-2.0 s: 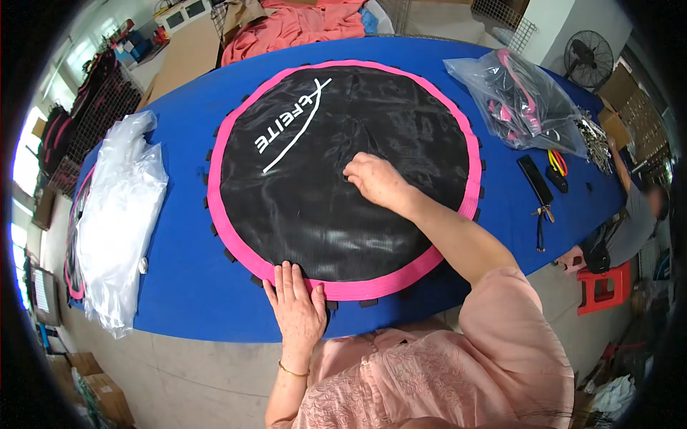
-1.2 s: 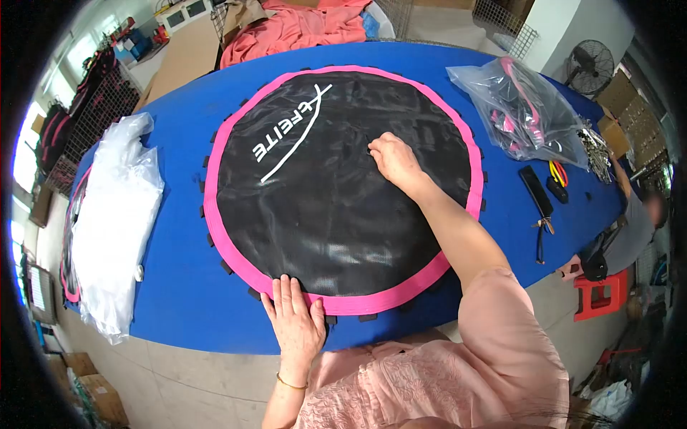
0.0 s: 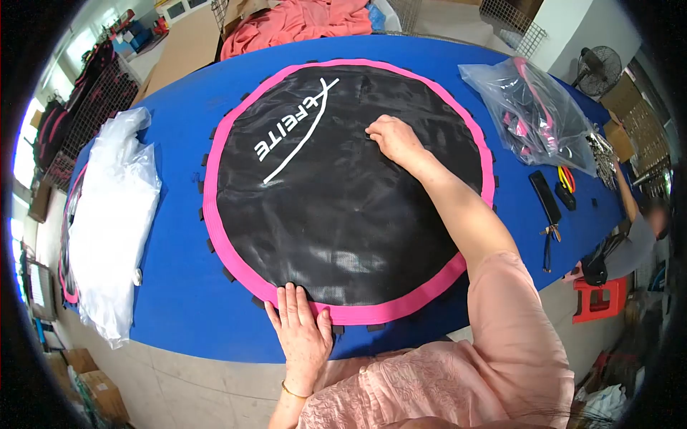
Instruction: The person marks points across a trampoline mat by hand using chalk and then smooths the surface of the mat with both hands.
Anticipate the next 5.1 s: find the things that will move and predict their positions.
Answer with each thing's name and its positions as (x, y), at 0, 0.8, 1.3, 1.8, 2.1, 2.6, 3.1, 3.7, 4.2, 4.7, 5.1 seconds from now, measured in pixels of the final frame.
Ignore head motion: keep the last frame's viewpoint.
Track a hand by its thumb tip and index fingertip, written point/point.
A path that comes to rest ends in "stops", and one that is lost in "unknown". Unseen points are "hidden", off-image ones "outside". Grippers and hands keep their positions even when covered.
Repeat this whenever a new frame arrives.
right hand: (372, 135)/(370, 131) (403, 205)/(400, 196) (381, 292)/(373, 282) (378, 286)/(367, 277) (380, 297)/(369, 285) (380, 318)/(366, 302) stops

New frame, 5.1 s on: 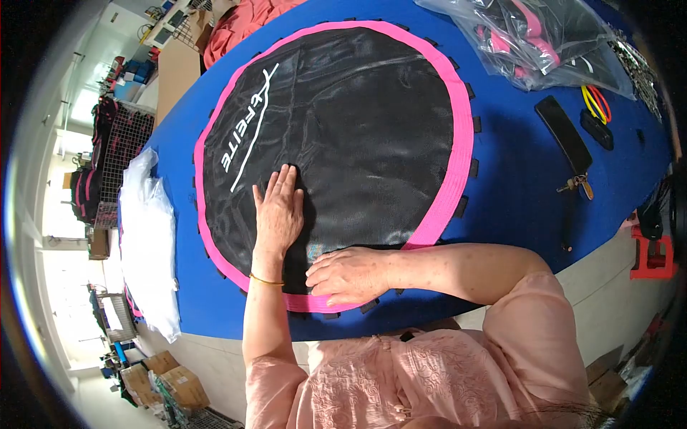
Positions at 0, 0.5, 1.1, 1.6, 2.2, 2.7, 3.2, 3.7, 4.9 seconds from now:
left hand: (298, 191)/(292, 167) (316, 167)/(310, 142) (347, 209)/(371, 172) (334, 210)/(359, 173) (292, 239)/(305, 199) (279, 198)/(286, 159) (279, 173)/(287, 138) (295, 193)/(308, 154) (287, 237)/(299, 199)

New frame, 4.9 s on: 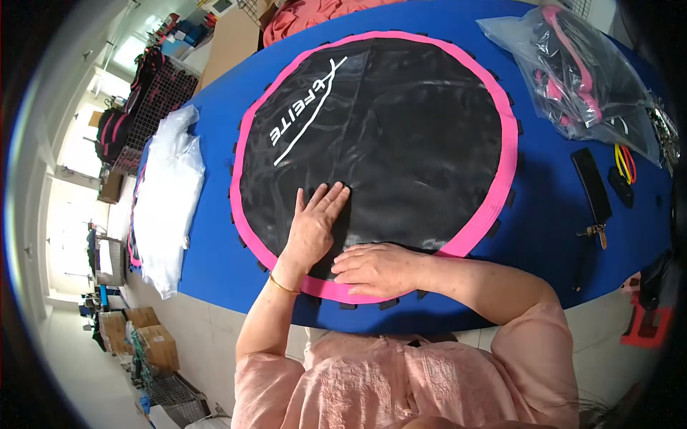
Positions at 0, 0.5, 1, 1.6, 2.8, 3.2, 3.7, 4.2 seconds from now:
left hand: (323, 221)/(345, 188) (288, 230)/(302, 195) (277, 242)/(288, 205) (274, 231)/(282, 194) (269, 204)/(271, 178) (269, 203)/(271, 176) (265, 203)/(269, 179) (262, 198)/(268, 176)

